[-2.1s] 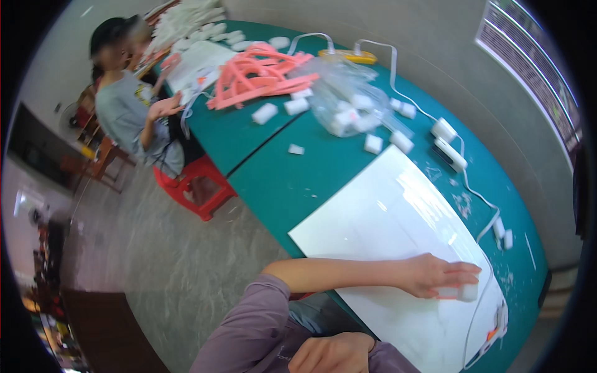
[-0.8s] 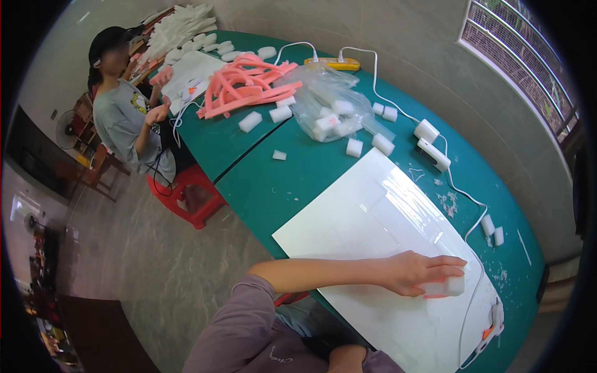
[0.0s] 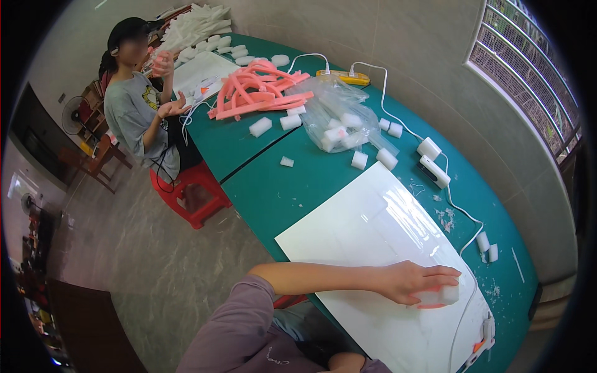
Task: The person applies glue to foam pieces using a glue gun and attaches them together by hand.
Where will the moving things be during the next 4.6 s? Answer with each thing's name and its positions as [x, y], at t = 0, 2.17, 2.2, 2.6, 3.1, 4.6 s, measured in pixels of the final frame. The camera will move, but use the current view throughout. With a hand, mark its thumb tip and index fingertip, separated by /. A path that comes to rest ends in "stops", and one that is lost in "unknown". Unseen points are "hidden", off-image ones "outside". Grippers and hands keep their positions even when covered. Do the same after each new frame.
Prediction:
pink foam ring with white blocks attached: [436, 297] [440, 294] [440, 294] [438, 295] [436, 292] [413, 329]
left hand: [417, 301]/[453, 285] [420, 296]/[456, 278] [421, 296]/[456, 277] [420, 303]/[457, 281] [416, 296]/[453, 279] [392, 334]/[434, 300]
right hand: outside [251, 323]/[261, 318] [255, 322]/[266, 317] [283, 308]/[288, 309] [285, 286]/[285, 291] [424, 363]/[447, 352]

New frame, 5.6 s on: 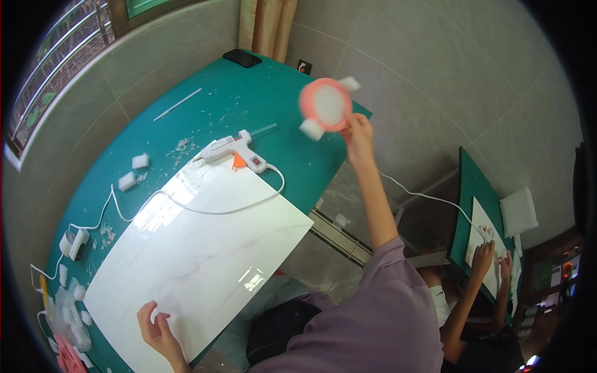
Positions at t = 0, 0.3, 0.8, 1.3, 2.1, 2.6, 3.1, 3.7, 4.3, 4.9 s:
pink foam ring with white blocks attached: [327, 105] [337, 114] [331, 118] [331, 118] [331, 118] hidden hidden hidden hidden hidden
handful of white foam blocks: hidden hidden hidden hidden hidden hidden hidden [82, 325] [78, 314] [75, 310]
left hand: [157, 316]/[151, 304] [153, 327]/[153, 322] [150, 332]/[151, 331] [131, 321]/[133, 321] [92, 348]/[74, 337] [93, 364]/[85, 367] [84, 346]/[73, 350] [70, 348]/[68, 349] [91, 312]/[68, 306] [84, 313]/[68, 306]
right hand: [347, 114]/[348, 116] [350, 111]/[351, 118] [190, 177]/[181, 167] [228, 332]/[216, 341] [228, 311]/[215, 319] [226, 311]/[216, 319] [226, 316]/[211, 320] [224, 314]/[215, 322] stops

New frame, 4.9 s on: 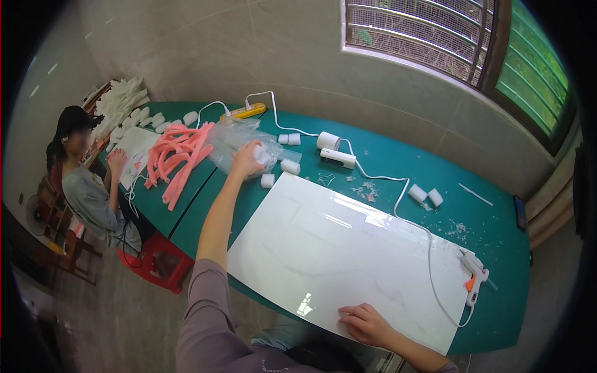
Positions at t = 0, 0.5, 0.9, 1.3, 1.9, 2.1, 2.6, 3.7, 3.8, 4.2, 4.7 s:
pink foam ring with white core: hidden hidden hidden [163, 184] [163, 184] [163, 184] [171, 185] [220, 213] [220, 218] [265, 242] [280, 259]
handful of white foam blocks: [260, 156] [245, 139] [277, 189] [263, 181] [257, 190] stops
small white foam block: hidden hidden hidden hidden hidden hidden hidden [250, 218] [259, 222] [334, 245] [317, 256]
left hand: [262, 167]/[260, 145] [248, 159]/[244, 129] [277, 205]/[274, 178] [262, 196]/[255, 167] [215, 181]/[211, 152] [153, 183]/[130, 149] [169, 191]/[172, 177] [230, 223]/[219, 208] [229, 227]/[215, 212] [266, 251]/[244, 232] [269, 256]/[259, 246]
right hand: [349, 324]/[343, 320] [351, 325]/[345, 320] [350, 325]/[344, 322] [350, 325]/[345, 321] [352, 325]/[345, 322] [353, 324]/[345, 321] [352, 323]/[346, 320] [254, 225]/[250, 213] [257, 226]/[256, 214] [336, 258]/[349, 237] [318, 280]/[321, 259]

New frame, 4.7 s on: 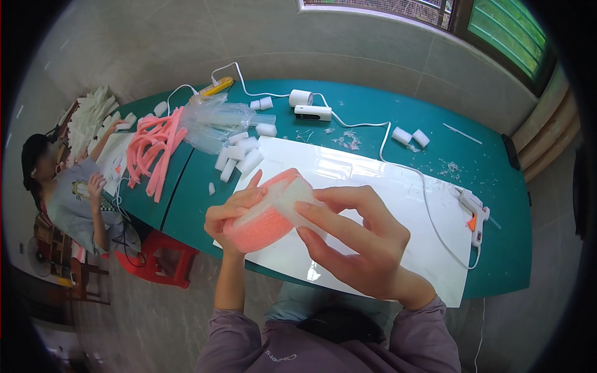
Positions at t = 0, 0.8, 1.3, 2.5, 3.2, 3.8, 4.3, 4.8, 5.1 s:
pink foam ring with white core: [264, 216] [277, 187] [300, 161] [384, 218] [406, 219] [416, 217] [392, 221] [364, 221] [367, 223]
small white foam block: [298, 200] [319, 171] [336, 165] hidden [359, 239] stops
small white foam block: [238, 137] [238, 137] [238, 137] [238, 137] [238, 137] [232, 131] [400, 185] [393, 226] [393, 226]
left hand: [254, 218]/[242, 209] [279, 195]/[255, 182] [299, 163]/[289, 131] [379, 228]/[394, 190] [378, 227]/[375, 217] [381, 225]/[381, 215] [370, 231]/[370, 216] [359, 233]/[358, 217] [360, 234]/[359, 217]
right hand: [307, 231]/[302, 203] [321, 196]/[318, 172] [326, 176]/[336, 162] [387, 228]/[387, 209] [377, 148]/[354, 120] [247, 136]/[242, 117] [417, 198]/[423, 176] [431, 233]/[448, 208] [463, 235]/[484, 228]

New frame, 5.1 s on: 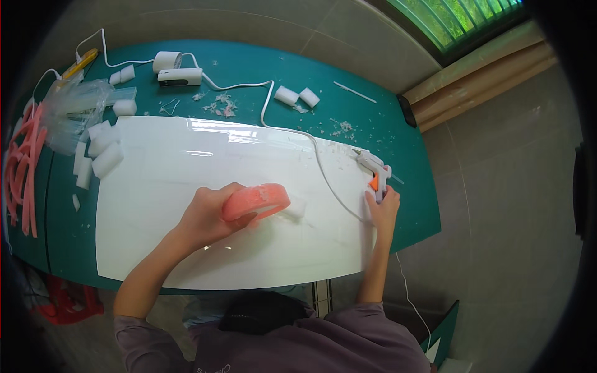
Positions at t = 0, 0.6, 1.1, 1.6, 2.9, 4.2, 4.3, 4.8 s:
white hot glue gun: [377, 172] [379, 169] [396, 147] [327, 181] [334, 180] [330, 182] [337, 183] [372, 164]
right hand: [365, 195]/[386, 185] [373, 179]/[379, 179] [389, 150]/[382, 151] [318, 196]/[334, 174] [332, 194]/[338, 176] [327, 196]/[337, 175] [333, 192]/[345, 172] [369, 176]/[370, 177]

